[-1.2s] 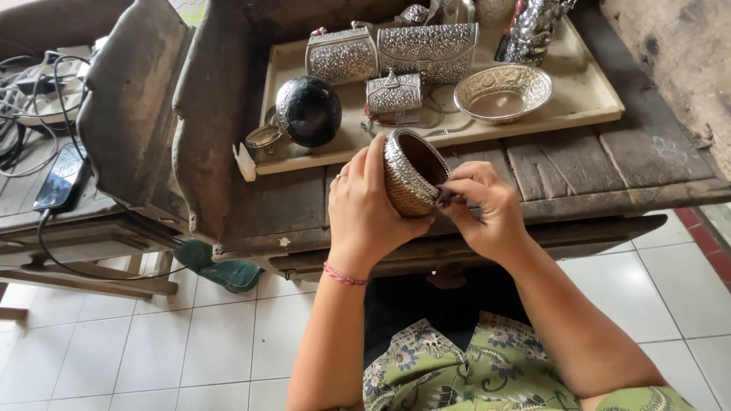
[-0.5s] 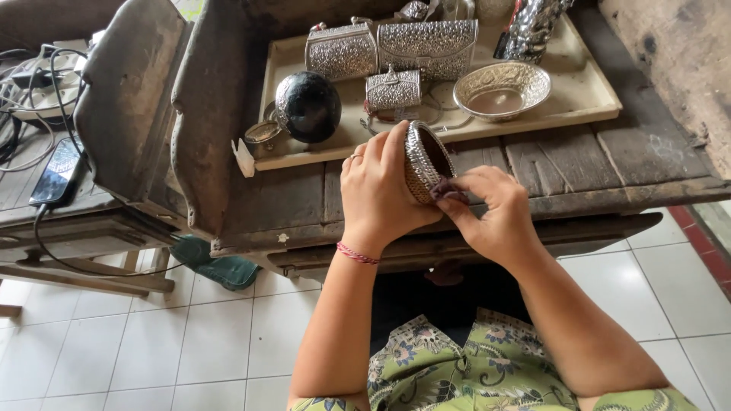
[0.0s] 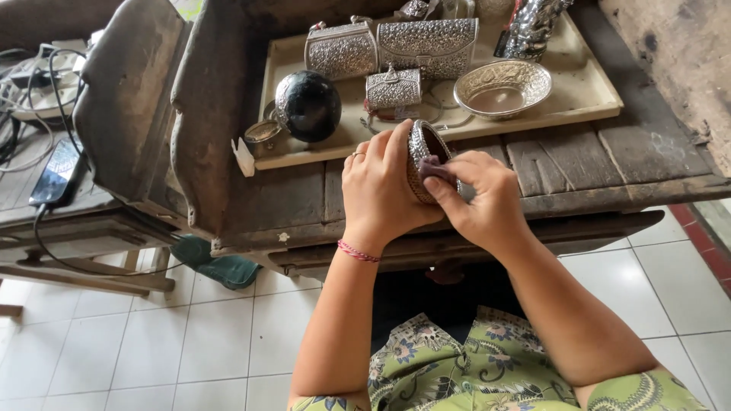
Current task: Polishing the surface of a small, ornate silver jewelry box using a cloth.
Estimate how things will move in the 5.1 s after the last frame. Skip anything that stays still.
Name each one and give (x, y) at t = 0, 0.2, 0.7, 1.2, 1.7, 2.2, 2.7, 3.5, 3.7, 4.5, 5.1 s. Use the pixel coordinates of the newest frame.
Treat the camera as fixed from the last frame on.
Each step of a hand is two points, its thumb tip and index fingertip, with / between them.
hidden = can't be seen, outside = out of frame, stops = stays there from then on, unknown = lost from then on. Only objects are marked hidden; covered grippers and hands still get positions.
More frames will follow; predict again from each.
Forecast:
small round woven box with ornate silver rim: (425, 161) (422, 159) (414, 155) (416, 154) (414, 155) (419, 155) (410, 159) (409, 159) (419, 168) (443, 172) (437, 169)
small dark purple polishing cloth: (435, 170) (448, 184) (452, 181) (437, 182) (447, 184) (446, 180) (434, 193) (433, 195) (442, 201) (467, 191) (466, 196)
left hand: (433, 208)/(407, 121) (432, 209)/(402, 118) (427, 203)/(387, 116) (428, 194)/(389, 115) (425, 201)/(384, 116) (427, 203)/(392, 116) (421, 208)/(383, 119) (418, 209)/(390, 119) (428, 219)/(392, 119) (444, 222)/(425, 139) (444, 215)/(411, 135)
right hand: (426, 178)/(435, 179) (435, 192)/(443, 183) (446, 189)/(448, 181) (427, 186)/(436, 176) (442, 185)/(442, 177) (438, 188)/(444, 180) (427, 198)/(433, 178) (424, 202)/(433, 188) (433, 207)/(444, 199) (456, 198)/(464, 201) (451, 201)/(457, 193)

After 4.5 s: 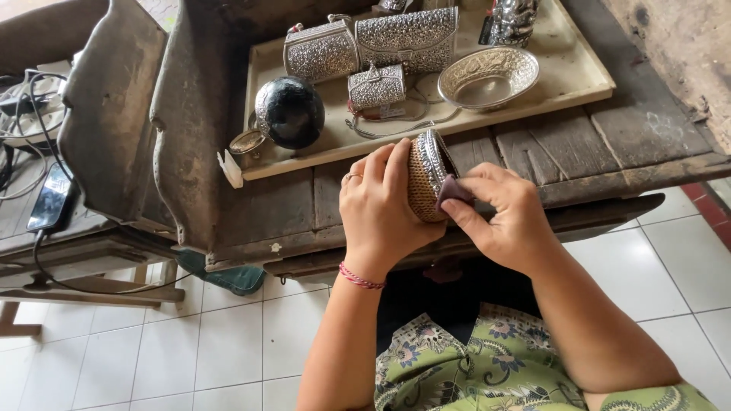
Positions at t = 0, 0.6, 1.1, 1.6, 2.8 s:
small round woven box with ornate silver rim: (428, 174) (422, 170) (410, 167) (407, 167) (399, 168)
small dark purple polishing cloth: (453, 192) (453, 197) (465, 185) (418, 189) (429, 199)
left hand: (434, 223)/(407, 141) (433, 216)/(392, 139) (423, 220)/(375, 137) (421, 219)/(380, 138) (415, 212)/(371, 140)
right hand: (443, 200)/(451, 202) (438, 203)/(443, 195) (461, 195)/(464, 184) (409, 199)/(417, 184) (425, 200)/(424, 187)

